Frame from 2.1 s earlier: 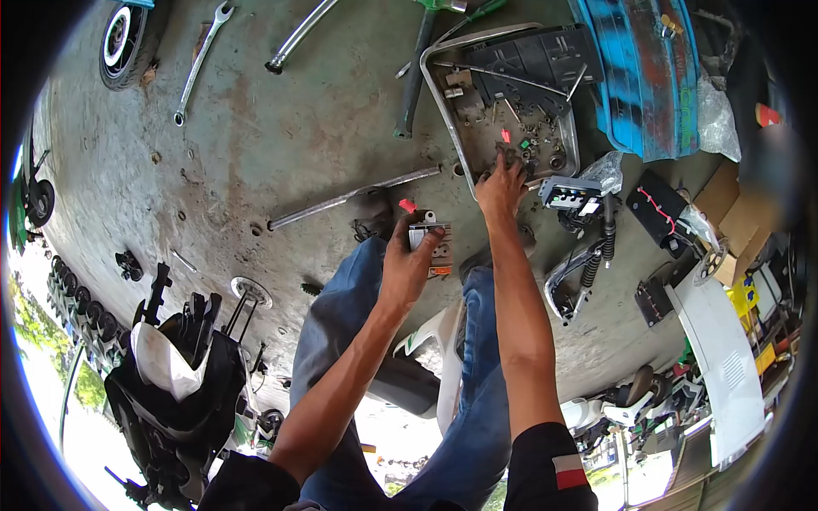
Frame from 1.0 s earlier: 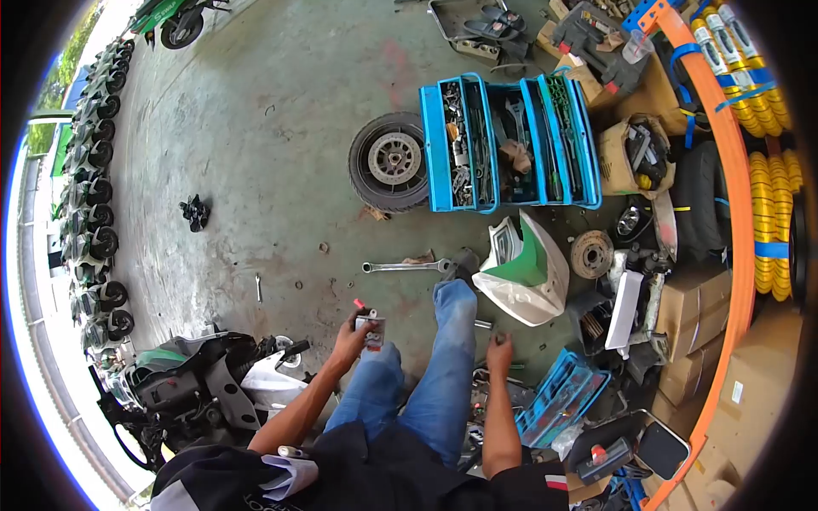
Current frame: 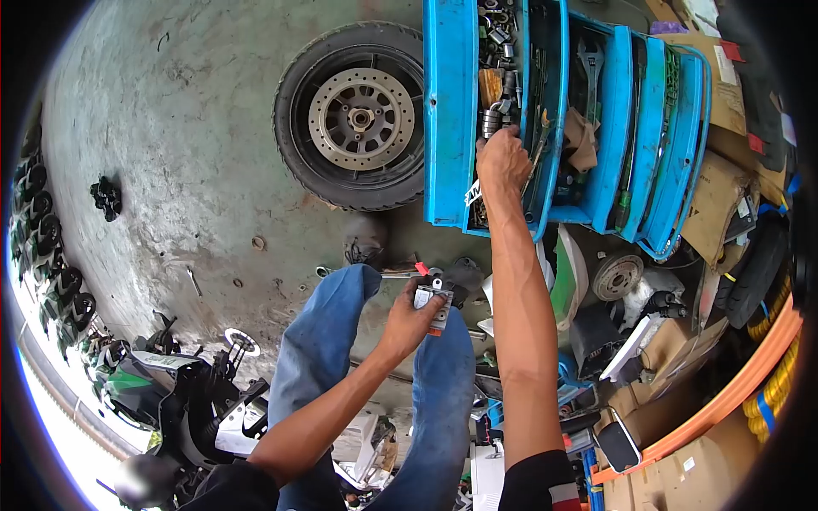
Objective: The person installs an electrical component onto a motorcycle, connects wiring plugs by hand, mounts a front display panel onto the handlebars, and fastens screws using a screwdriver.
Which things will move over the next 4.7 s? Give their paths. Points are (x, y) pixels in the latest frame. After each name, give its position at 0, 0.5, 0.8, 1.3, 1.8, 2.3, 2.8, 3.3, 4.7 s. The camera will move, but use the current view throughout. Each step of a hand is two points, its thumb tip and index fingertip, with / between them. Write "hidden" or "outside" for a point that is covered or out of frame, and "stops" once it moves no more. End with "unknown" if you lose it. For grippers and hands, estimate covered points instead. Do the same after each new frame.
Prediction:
silver finned electrical module with red connector: (432, 304) (436, 294) (434, 288) (441, 288) (447, 292) (447, 291) (448, 293) (381, 347) outside
chunky metal cylindrical part: (492, 123) (489, 122) (495, 48) (492, 30) hidden hidden hidden hidden hidden
left hand: (442, 297)/(435, 286) (444, 284)/(438, 274) (442, 278)/(433, 266) (450, 274)/(437, 264) (454, 280)/(435, 269) (454, 279)/(443, 269) (456, 281)/(444, 268) (379, 340)/(366, 315) outside
right hand: (484, 141)/(512, 136) (477, 144)/(504, 145) (487, 68)/(513, 70) (477, 208)/(492, 178) (483, 185)/(486, 170) (499, 175)/(512, 152) (479, 162)/(489, 161) (483, 318)/(492, 310) (175, 510)/(171, 503)

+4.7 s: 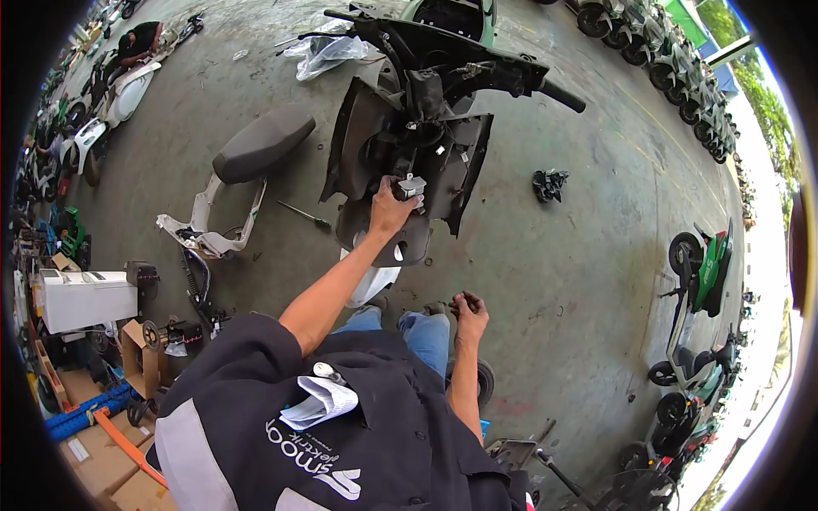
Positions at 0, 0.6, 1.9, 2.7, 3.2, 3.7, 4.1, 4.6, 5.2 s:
silver finned electrical module with red connector: (409, 189) (416, 162) hidden hidden hidden hidden hidden hidden hidden
left hand: (419, 197)/(400, 184) (430, 165)/(414, 159) (437, 176)/(428, 174) (426, 161)/(414, 158) (425, 163)/(412, 158) (426, 164)/(411, 157) (425, 165)/(410, 157) (422, 170)/(402, 159) (419, 162)/(405, 157)
right hand: (460, 295)/(463, 294) (434, 163)/(435, 166) (420, 152)/(426, 161) (426, 152)/(427, 159) (427, 150)/(431, 161) (423, 150)/(425, 161) stops

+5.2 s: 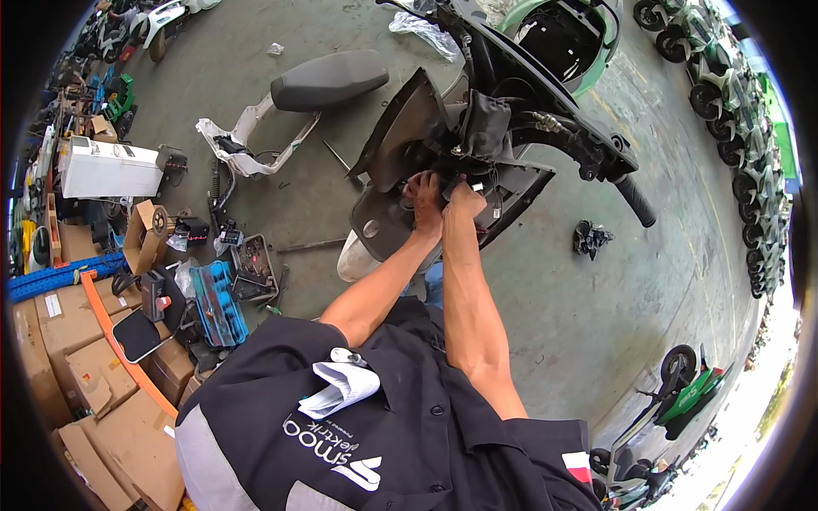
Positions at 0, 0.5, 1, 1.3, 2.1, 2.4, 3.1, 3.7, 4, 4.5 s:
left hand: (454, 190)/(441, 178) (445, 192)/(436, 178) (447, 192)/(436, 178) (446, 194)/(436, 178) (446, 196)/(436, 179) (446, 198)/(431, 179) (320, 331)/(310, 333) (384, 399)/(385, 404) (281, 341)/(281, 345) (235, 284)/(231, 286)
right hand: (462, 176)/(463, 187) (462, 170)/(463, 179) (465, 170)/(466, 175) (465, 174)/(467, 182) (462, 172)/(463, 186) (465, 168)/(462, 184) (389, 280)/(378, 258) (305, 304)/(298, 288) (291, 293)/(293, 289) (293, 290)/(295, 289)

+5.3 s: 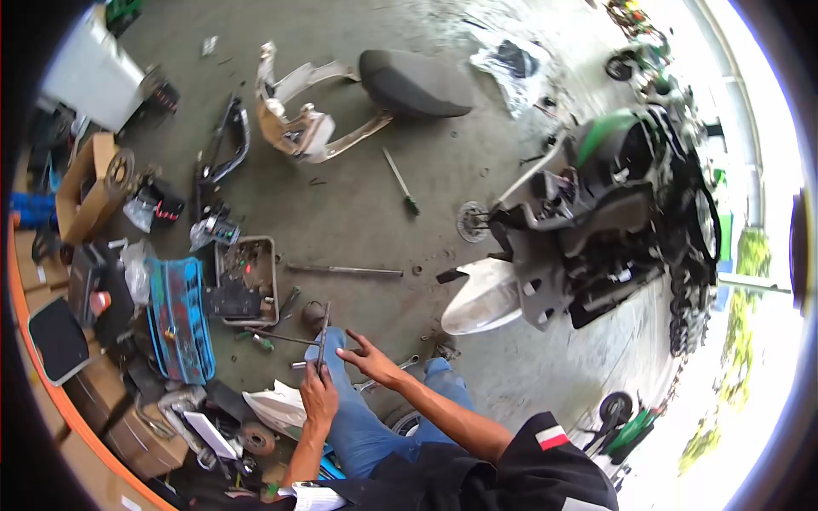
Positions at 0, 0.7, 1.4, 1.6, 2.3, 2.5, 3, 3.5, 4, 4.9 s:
T-handle socket wrench: (289, 339) (607, 369) (622, 310) (622, 306) (624, 305) stops
left hand: (324, 367)/(321, 364) (631, 362)/(628, 358) (640, 298)/(638, 300) (641, 292)/(638, 295) (648, 286)/(640, 291) (649, 285)/(641, 290) (651, 301)/(644, 296) (651, 301)/(648, 298) stops
right hand: (342, 352)/(348, 334) (629, 408)/(629, 395) (643, 337)/(644, 328) (644, 332)/(645, 323) (642, 335)/(649, 321) (648, 331)/(653, 321) (651, 324)/(648, 319) (659, 326)/(662, 318) (660, 333)/(672, 321) (658, 330)/(653, 325)

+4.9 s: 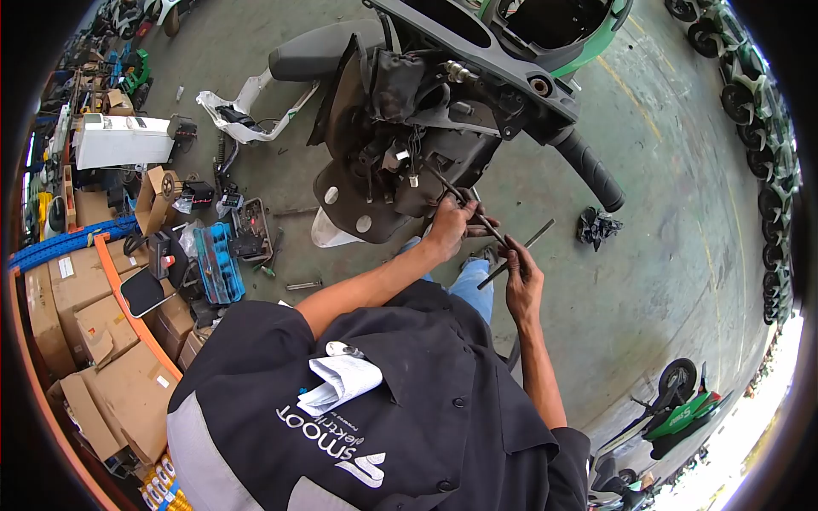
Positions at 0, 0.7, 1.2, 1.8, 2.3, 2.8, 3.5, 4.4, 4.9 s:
left hand: (475, 202)/(472, 197) (468, 194)/(470, 196) (464, 195)/(466, 199) (463, 206)/(459, 188) (465, 195)/(463, 189) (461, 192)/(464, 193) (464, 180)/(468, 188) (461, 184)/(464, 189) (459, 178)/(464, 186)
right hand: (512, 251)/(507, 240) (524, 241)/(504, 249) (514, 244)/(507, 234) (504, 250)/(501, 237) (516, 256)/(527, 227) (520, 251)/(531, 238) (500, 244)/(511, 223) (519, 234)/(501, 239) (514, 240)/(496, 256)

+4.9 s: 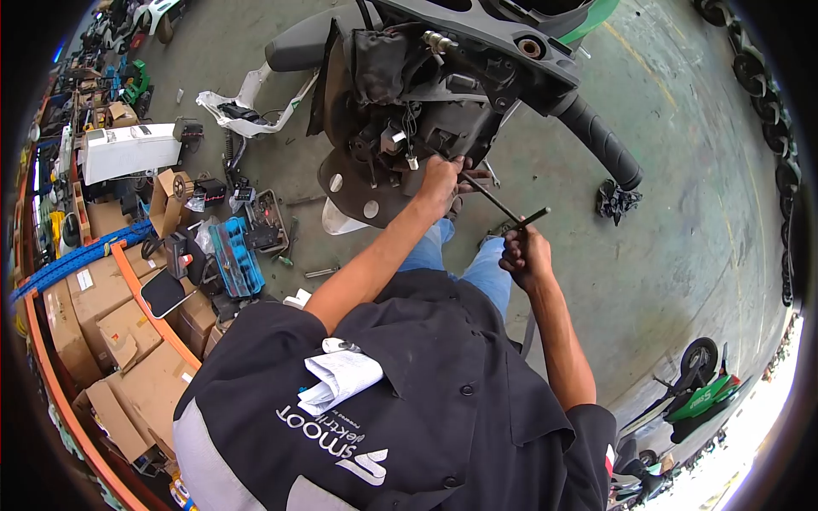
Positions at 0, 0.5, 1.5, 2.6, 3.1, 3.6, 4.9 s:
T-handle socket wrench: (483, 190) (479, 196) (458, 182) (471, 182) (470, 181) stops
left hand: (462, 156)/(468, 164) (460, 159)/(464, 164) (368, 137)/(388, 131) (370, 141)/(386, 134) (370, 140)/(389, 131) (375, 140)/(394, 138) (370, 145)/(394, 137)
right hand: (526, 220)/(507, 238) (533, 226)/(540, 221) (492, 224)/(494, 209) (506, 199)/(507, 209) (520, 193)/(511, 210) (503, 200)/(505, 209) (515, 191)/(507, 208)

